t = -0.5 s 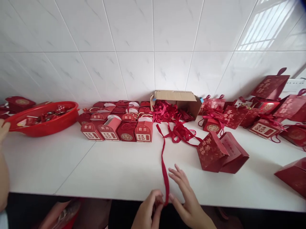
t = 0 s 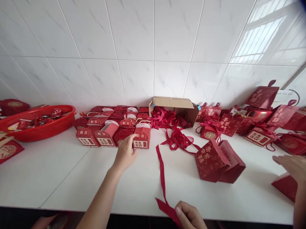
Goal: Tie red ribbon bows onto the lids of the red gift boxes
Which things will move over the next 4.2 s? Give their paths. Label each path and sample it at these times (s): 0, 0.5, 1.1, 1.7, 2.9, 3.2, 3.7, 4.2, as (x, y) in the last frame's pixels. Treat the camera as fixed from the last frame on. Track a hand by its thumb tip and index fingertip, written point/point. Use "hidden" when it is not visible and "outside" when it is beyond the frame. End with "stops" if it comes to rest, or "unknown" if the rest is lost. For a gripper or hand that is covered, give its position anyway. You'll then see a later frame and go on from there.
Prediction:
red satin ribbon: (163, 181) (164, 184) (167, 188) (164, 185) (143, 166) (140, 167) (138, 169) (136, 178)
red gift box with flap lid: (142, 137) (145, 160) (148, 171) (154, 183) (149, 185) stops
left hand: (135, 148)/(138, 138) (146, 163)/(147, 155) (156, 182)/(157, 173) (155, 184)/(163, 170) (134, 180)/(132, 175) (134, 180)/(133, 175) (135, 183)/(133, 177) (138, 170)/(137, 176)

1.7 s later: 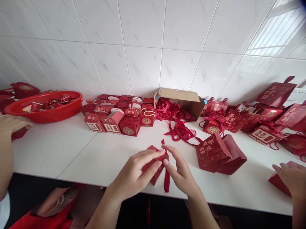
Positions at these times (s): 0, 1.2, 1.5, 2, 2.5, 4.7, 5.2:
red satin ribbon: (166, 167) (146, 151) (144, 151) (142, 153) (140, 160) (150, 158) (151, 157)
left hand: (158, 165)/(166, 153) (138, 161)/(136, 158) (138, 162)/(137, 158) (139, 164)/(137, 159) (142, 153)/(141, 159) unknown
right hand: (164, 160)/(163, 148) (152, 151)/(153, 161) (151, 151)/(151, 161) (150, 152)/(149, 159) (149, 153)/(148, 157) (182, 157)/(181, 152) (192, 153)/(190, 149)

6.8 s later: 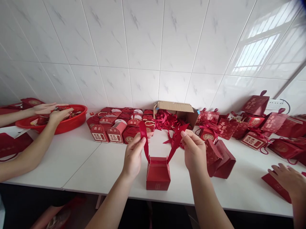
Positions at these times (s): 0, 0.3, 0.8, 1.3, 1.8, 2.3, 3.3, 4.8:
red satin ribbon: (158, 163) (158, 163) (157, 148) (158, 148) (158, 149) (159, 166) (158, 165) (160, 168)
left hand: (145, 138)/(150, 134) (147, 140)/(152, 149) (157, 149)/(157, 155) (156, 145)/(159, 153) (142, 157)/(141, 143) (123, 176)/(118, 171) (153, 167)/(149, 158) (152, 168)/(147, 158)
right hand: (182, 133)/(182, 138) (176, 133)/(175, 135) (162, 148)/(155, 150) (167, 148)/(157, 150) (181, 153)/(175, 150) (195, 174)/(193, 177) (169, 165)/(172, 172) (178, 166)/(181, 178)

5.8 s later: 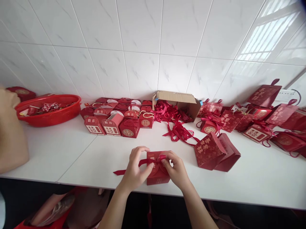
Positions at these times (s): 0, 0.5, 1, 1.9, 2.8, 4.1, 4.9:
red satin ribbon: (157, 160) (158, 156) (168, 147) (158, 157) (158, 155) (158, 168) (156, 175)
red gift box with flap lid: (158, 168) (156, 169) (156, 172) (158, 168) (156, 169) (158, 173) (156, 176)
left hand: (152, 160)/(150, 153) (150, 158)/(142, 171) (168, 145)/(170, 144) (155, 159)/(155, 162) (154, 160)/(154, 161) (152, 163)/(155, 165) (153, 163)/(157, 166)
right hand: (162, 158)/(158, 161) (159, 158)/(158, 162) (158, 161)/(155, 164) (161, 158)/(165, 160) (159, 162)/(157, 167) (167, 178)/(167, 179) (170, 173)/(149, 171)

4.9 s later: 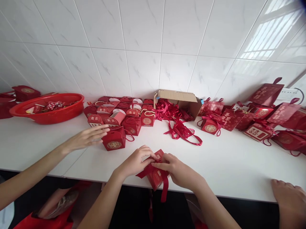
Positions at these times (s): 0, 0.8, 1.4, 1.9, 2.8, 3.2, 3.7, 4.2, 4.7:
left hand: (155, 159)/(158, 162) (152, 154)/(154, 157) (154, 163)/(151, 166) (158, 160)/(152, 161) (159, 164)/(159, 166) (159, 165)/(157, 166) (159, 164)/(158, 165) (160, 165)/(157, 166) (160, 165)/(156, 167)

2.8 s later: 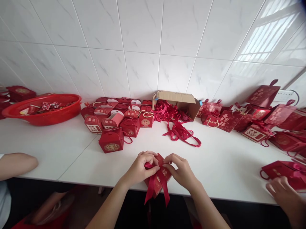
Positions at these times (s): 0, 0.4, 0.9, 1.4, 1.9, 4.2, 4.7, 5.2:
red gift box with flap lid: (157, 176) (157, 176) (157, 175) (157, 176) (157, 176) (239, 134) stops
right hand: (167, 163)/(165, 165) (169, 161)/(170, 166) (163, 165)/(164, 166) (164, 165)/(166, 168) (166, 164)/(168, 168) (200, 169)/(212, 162) stops

